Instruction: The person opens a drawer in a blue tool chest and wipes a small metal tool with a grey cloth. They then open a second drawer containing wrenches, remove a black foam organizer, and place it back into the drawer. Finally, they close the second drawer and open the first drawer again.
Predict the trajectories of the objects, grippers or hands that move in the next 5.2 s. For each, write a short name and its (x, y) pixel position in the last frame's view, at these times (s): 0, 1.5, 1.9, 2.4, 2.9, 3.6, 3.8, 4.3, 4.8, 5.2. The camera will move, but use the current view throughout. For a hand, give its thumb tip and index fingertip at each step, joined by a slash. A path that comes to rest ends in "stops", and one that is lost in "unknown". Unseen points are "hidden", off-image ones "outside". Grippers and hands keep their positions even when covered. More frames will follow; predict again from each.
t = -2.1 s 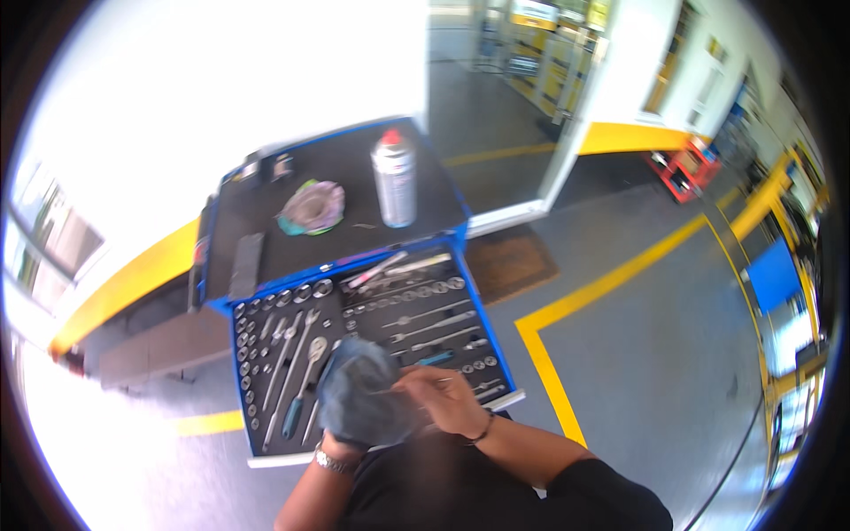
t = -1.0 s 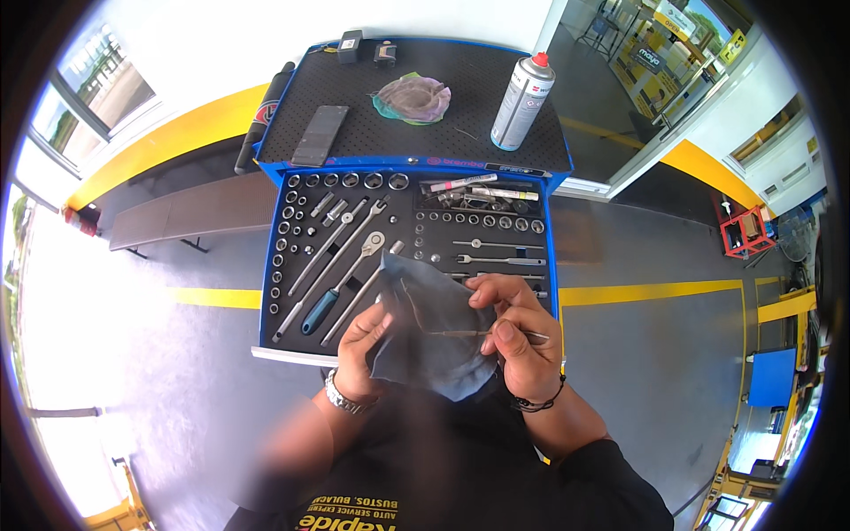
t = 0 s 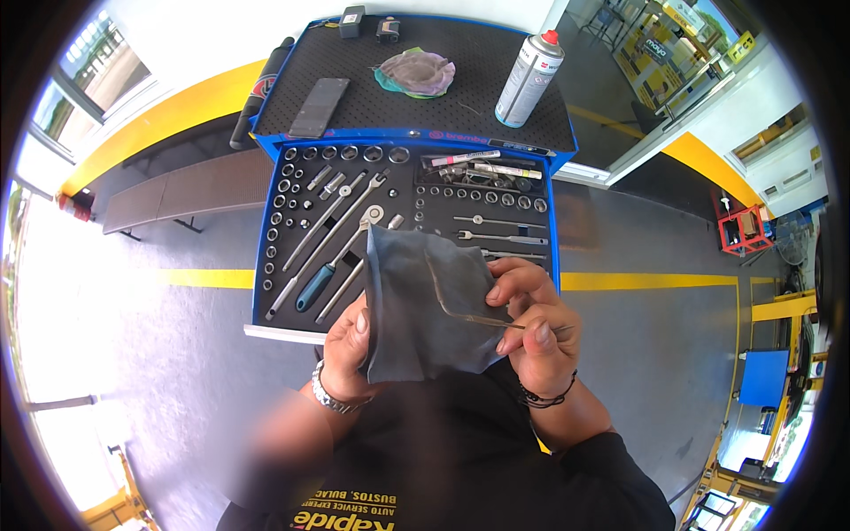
grey cloth: (428, 305) (387, 265) (355, 286) (355, 297) (355, 297) (352, 298) (350, 297) (354, 293) (362, 397) (393, 361)
blue drawer of sockets and ratchets: (406, 242) (406, 242) (406, 242) (406, 242) (406, 242) (406, 242) (406, 242) (413, 240) (423, 254) (432, 314)
left hand: (357, 319)/(410, 275) (394, 272)/(388, 255) (345, 264)/(341, 250) (343, 278)/(341, 269) (347, 276)/(342, 267) (345, 276)/(338, 269) (344, 277)/(338, 270) (351, 276)/(343, 263) (364, 367)/(368, 382) (372, 328)/(376, 317)
right hand: (530, 332)/(503, 352) (434, 322)/(433, 307) (495, 215)/(491, 208) (501, 168)/(500, 165) (529, 156)/(527, 152) (450, 168)/(459, 163) (455, 168)/(465, 166) (556, 285)/(564, 278) (551, 314)/(561, 301) (558, 319)/(575, 310)

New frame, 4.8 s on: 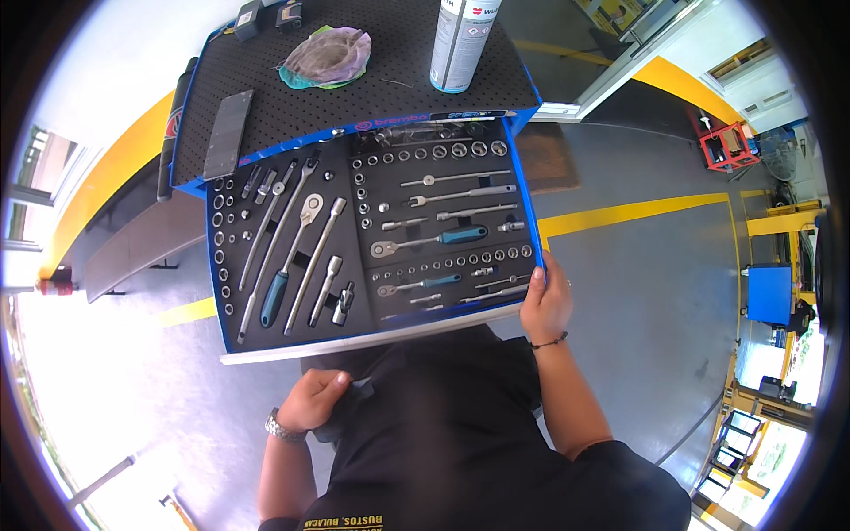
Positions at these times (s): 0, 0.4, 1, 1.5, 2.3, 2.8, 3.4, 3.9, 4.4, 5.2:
grey cloth: (348, 402) (375, 355) (369, 277) (375, 314) (345, 335) stops
blue drawer of sockets and ratchets: (365, 236) (373, 276) (350, 145) stops
blue drawer of wrenches: hidden hidden (374, 206) (369, 203) (367, 242) stops
left hand: (341, 371)/(352, 384) (343, 326)/(346, 312) (357, 238)/(360, 239) (351, 285)/(363, 286) (329, 320)/(326, 314) (333, 313)/(329, 312) (338, 316)/(334, 321) stops
right hand: (537, 269)/(546, 252) (548, 273)/(565, 258) (486, 190)/(473, 196) (481, 217)/(471, 235) (523, 298)/(541, 302) (502, 270)/(503, 247) (490, 204)/(470, 188) (476, 198)/(474, 196) (481, 198)/(470, 189) (479, 200)/(472, 186)

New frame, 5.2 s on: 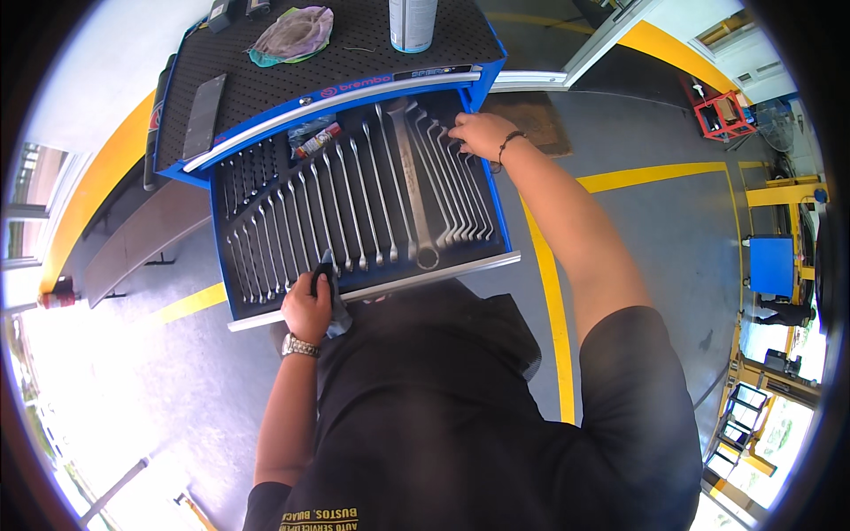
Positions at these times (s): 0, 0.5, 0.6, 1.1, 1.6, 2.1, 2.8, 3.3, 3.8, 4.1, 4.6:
grey cloth: (333, 295) (334, 297) (334, 298) (333, 295) (337, 294) (335, 294) (328, 270) (417, 227) (466, 231) (461, 233) (459, 234)
large tarnished combination wrench: (412, 181) (412, 181) (412, 181) (413, 174) (457, 173) (491, 178) (404, 172) (411, 175) stops
left hand: (321, 275)/(316, 283) (322, 278)/(317, 283) (323, 279)/(317, 284) (326, 278)/(320, 289) (329, 278)/(321, 287) (327, 278)/(320, 285) (316, 258)/(305, 254) outside outside outside (374, 261)/(365, 260)
right hand: (465, 149)/(457, 136) (454, 162)/(457, 145) (453, 164)/(459, 147) (412, 212)/(423, 183) (474, 204)/(475, 188) (509, 225)/(514, 205) (388, 236)/(392, 205) (443, 240)/(428, 222) (482, 244)/(471, 226) stops

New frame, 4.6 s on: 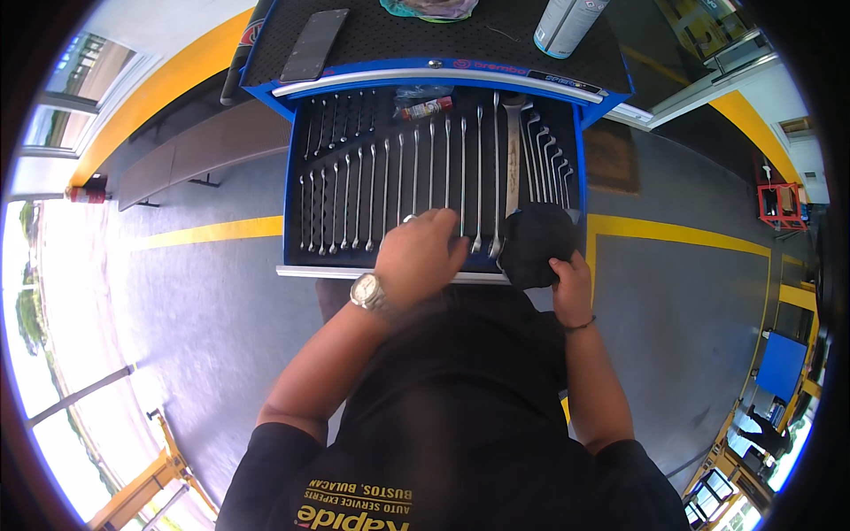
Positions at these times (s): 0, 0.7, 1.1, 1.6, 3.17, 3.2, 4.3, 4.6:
grey cloth: (538, 244) (533, 246) (533, 245) (531, 246) (322, 187) (323, 187) (313, 241) (327, 217)
slim silver combination wrench: (432, 179) (414, 181) (421, 183) (432, 188) stops
left hand: (465, 248)/(453, 244) (397, 225)/(392, 237) (412, 240)/(401, 204) (425, 251)/(418, 204) (336, 197)/(325, 173) (337, 201)/(326, 178) (344, 264)/(338, 245) (353, 237)/(341, 209)
right hand: (553, 260)/(548, 243) (546, 260)/(540, 246) (544, 261)/(538, 246) (544, 262)/(536, 246) (532, 259)/(534, 239) stops

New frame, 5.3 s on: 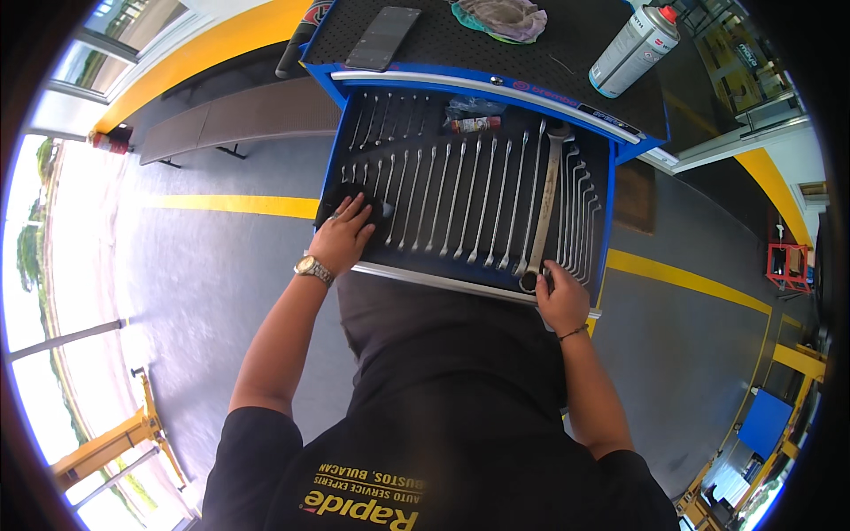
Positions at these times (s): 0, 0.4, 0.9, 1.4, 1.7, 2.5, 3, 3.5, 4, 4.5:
grey cloth: (352, 208) (360, 218) (384, 177) (363, 188) (359, 212) (426, 160) (477, 227) (471, 236) stops
left hand: (369, 228)/(365, 206) (348, 203)/(349, 194) (375, 179)/(385, 162) (380, 206)/(383, 180) (383, 238)/(375, 206) (435, 176)/(446, 155) (461, 251)/(478, 227) (354, 249)/(352, 194) (349, 245)/(353, 199) (339, 242)/(347, 201)

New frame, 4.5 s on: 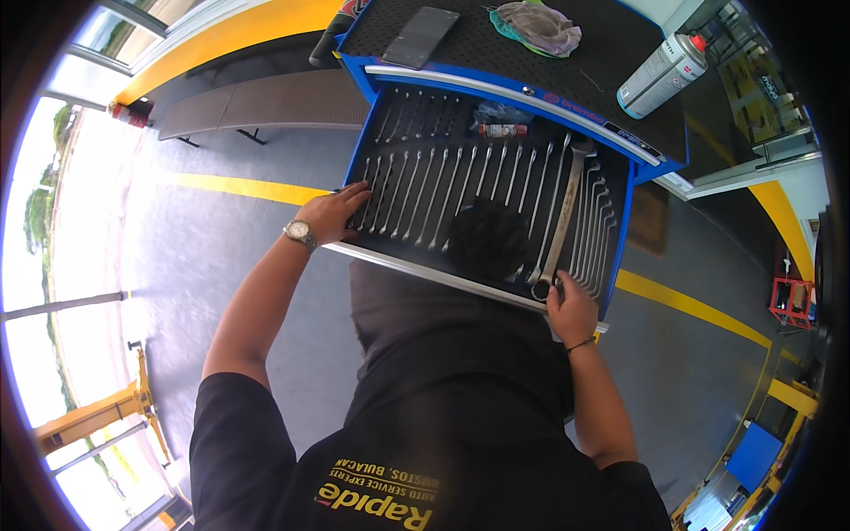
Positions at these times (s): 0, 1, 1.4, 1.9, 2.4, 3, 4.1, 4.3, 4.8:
grey cloth: (487, 239) (487, 239) (495, 240) (602, 63) stops
large tarnished combination wrench: (564, 216) (564, 216) (564, 216) (564, 216) (564, 216) (564, 212) (500, 195) stops
left hand: (354, 233)/(365, 194) (390, 230)/(394, 204) (492, 250)/(500, 238) (550, 95)/(543, 68) (444, 275)/(431, 265) (453, 275)/(439, 263) (447, 262)/(427, 268) (446, 265)/(428, 268) (550, 318)/(555, 303)
right hand: (554, 288)/(561, 272) (551, 282)/(564, 276) (530, 265)/(560, 248) (565, 275)/(574, 265) (567, 286)/(569, 279) (544, 236)/(565, 223) (618, 244)/(622, 234) (592, 270)/(597, 268) (549, 322)/(563, 298)

